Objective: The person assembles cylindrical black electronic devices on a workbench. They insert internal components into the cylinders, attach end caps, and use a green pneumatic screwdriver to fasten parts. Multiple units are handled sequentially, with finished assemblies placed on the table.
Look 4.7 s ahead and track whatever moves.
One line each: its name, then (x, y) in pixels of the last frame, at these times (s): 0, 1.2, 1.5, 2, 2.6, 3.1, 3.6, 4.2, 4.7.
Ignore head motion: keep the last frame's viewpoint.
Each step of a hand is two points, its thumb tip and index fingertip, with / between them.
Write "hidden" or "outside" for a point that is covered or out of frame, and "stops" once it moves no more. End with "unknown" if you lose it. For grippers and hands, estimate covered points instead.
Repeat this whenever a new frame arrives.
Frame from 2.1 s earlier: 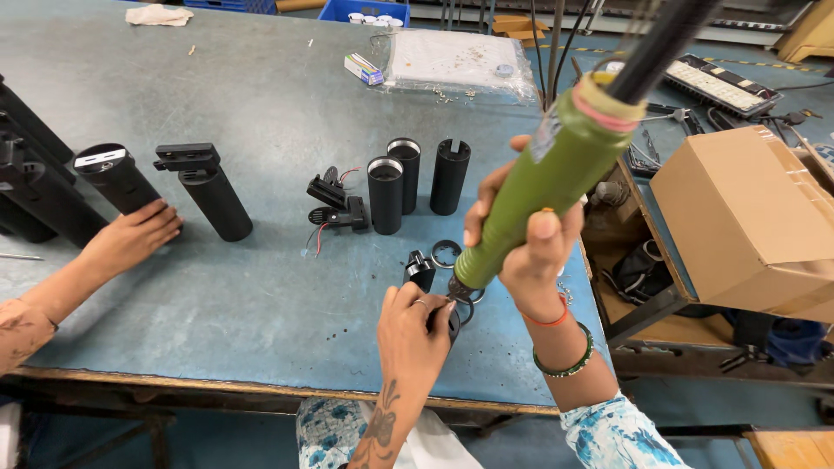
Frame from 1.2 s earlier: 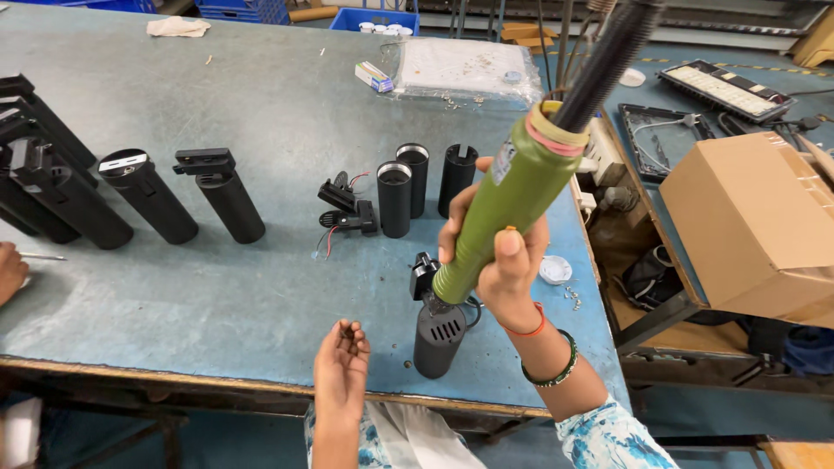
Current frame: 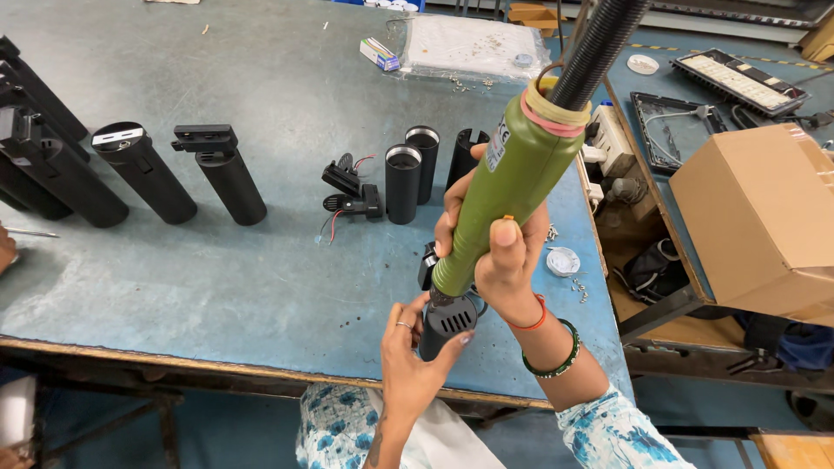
green pneumatic screwdriver: (508, 189) (576, 297) (629, 215) (666, 211) (671, 197) (581, 180) stops
black cylindrical housing: (440, 335) (455, 337) (455, 337) (455, 337) (455, 337) (458, 340) (456, 340) (440, 354) (412, 332)
black vented end cap with adapter: (443, 300) (455, 293) (455, 293) (455, 293) (455, 293) (452, 298) (452, 297) (449, 318) (472, 251)
left hand: (463, 333)/(431, 294) (429, 287)/(426, 290) (365, 280)/(367, 292) (435, 236)/(442, 244) (425, 212)/(435, 205) (373, 323)/(374, 315) (483, 364)/(445, 305) (442, 372)/(425, 320) (431, 352)/(406, 312)
right hand: (510, 225)/(481, 150) (600, 211)/(579, 192) (653, 225)/(653, 179) (639, 249)/(666, 183) (669, 256)/(702, 212) (454, 372)/(478, 308) (501, 314)/(474, 273) (443, 289)/(439, 262) (480, 237)/(469, 228)

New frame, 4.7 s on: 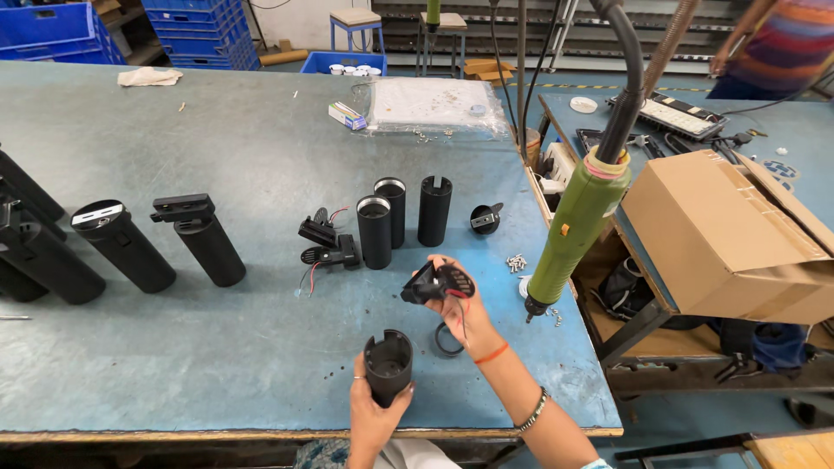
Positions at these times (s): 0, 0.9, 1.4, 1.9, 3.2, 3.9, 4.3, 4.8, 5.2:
black cylindrical housing: (388, 369) (393, 369) (347, 395) (327, 396) (343, 381) (335, 382) (345, 381) (337, 379) (323, 370)
black vented end cap with adapter: (437, 283) (335, 253) stops
black ring with silver thread: hidden hidden hidden hidden hidden hidden hidden (410, 388) (448, 336)
left hand: (410, 386)/(381, 349) (416, 387)/(391, 360) (388, 398)/(354, 366) (321, 400)/(313, 368) (344, 372)/(344, 354) (336, 373)/(338, 356) (343, 371)/(346, 355) (335, 370)/(341, 353) (335, 358)/(322, 346)
right hand: (445, 269)/(434, 261) (377, 275)/(372, 254) (419, 397)/(406, 398) (395, 437)/(394, 424) (413, 409)/(406, 405) (403, 404)/(395, 399) (407, 400)/(402, 399) (407, 418)/(411, 410) (442, 360)/(446, 355)

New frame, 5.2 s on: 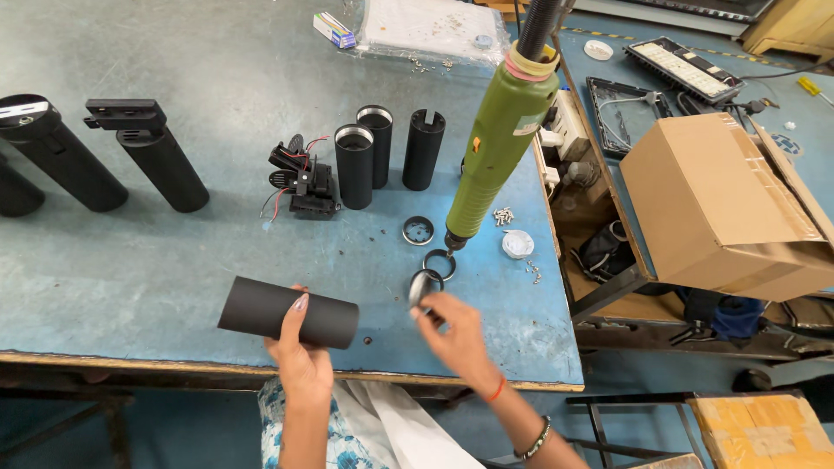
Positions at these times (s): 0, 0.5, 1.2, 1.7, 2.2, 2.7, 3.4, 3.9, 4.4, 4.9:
black cylindrical housing: (288, 314) (316, 298) (319, 296) (321, 299) (318, 299) (330, 305) (392, 198) (405, 180) (416, 181) (400, 171)
black ring with silver thread: (422, 290) (433, 267) (457, 236) (435, 194) (428, 200) stops
black ring with silver thread: (439, 264) (439, 264) (458, 239) (436, 198) (430, 204) (437, 201) stops
black ring with silver thread: (429, 285) (429, 285) (454, 245) (434, 202) (431, 213) (438, 216) stops
left hand: (302, 302)/(289, 289) (357, 303)/(311, 286) (358, 304)/(327, 289) (358, 308)/(312, 285) (355, 311)/(316, 291) (363, 318)/(314, 284) (376, 314)/(338, 269) (370, 309)/(350, 279) (366, 309)/(356, 295) (365, 309)/(357, 300)
right hand: (415, 314)/(419, 308) (427, 285)/(430, 263) (462, 244)/(459, 231) (435, 210)/(435, 189) (424, 217)/(421, 209) (384, 293)/(374, 251) (379, 216)/(406, 184) (391, 187)/(420, 158) (413, 195)/(387, 169) (392, 202)/(381, 189)

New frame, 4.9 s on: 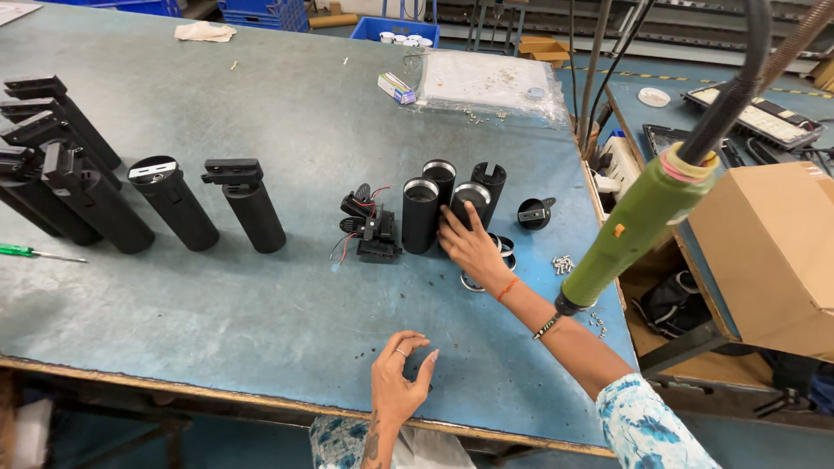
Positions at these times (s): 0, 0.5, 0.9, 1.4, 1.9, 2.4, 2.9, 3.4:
black cylinder with track adapter: (250, 207) (250, 207) (250, 207) (250, 207) (260, 206) (305, 268) (348, 308) (353, 313)
left hand: (433, 352)/(424, 342) (433, 353)/(425, 345) (431, 353)/(424, 347) (313, 273)/(286, 258) (276, 211)/(228, 191) (323, 276)/(277, 256) (375, 333)/(344, 314) (380, 334)/(350, 316)
right hand: (455, 244)/(445, 231) (458, 239)/(481, 214) (457, 237)/(478, 214) (425, 402)/(424, 378) (430, 391)/(434, 378) (437, 317)/(440, 290) (411, 326)/(393, 300) (436, 344)/(432, 340)

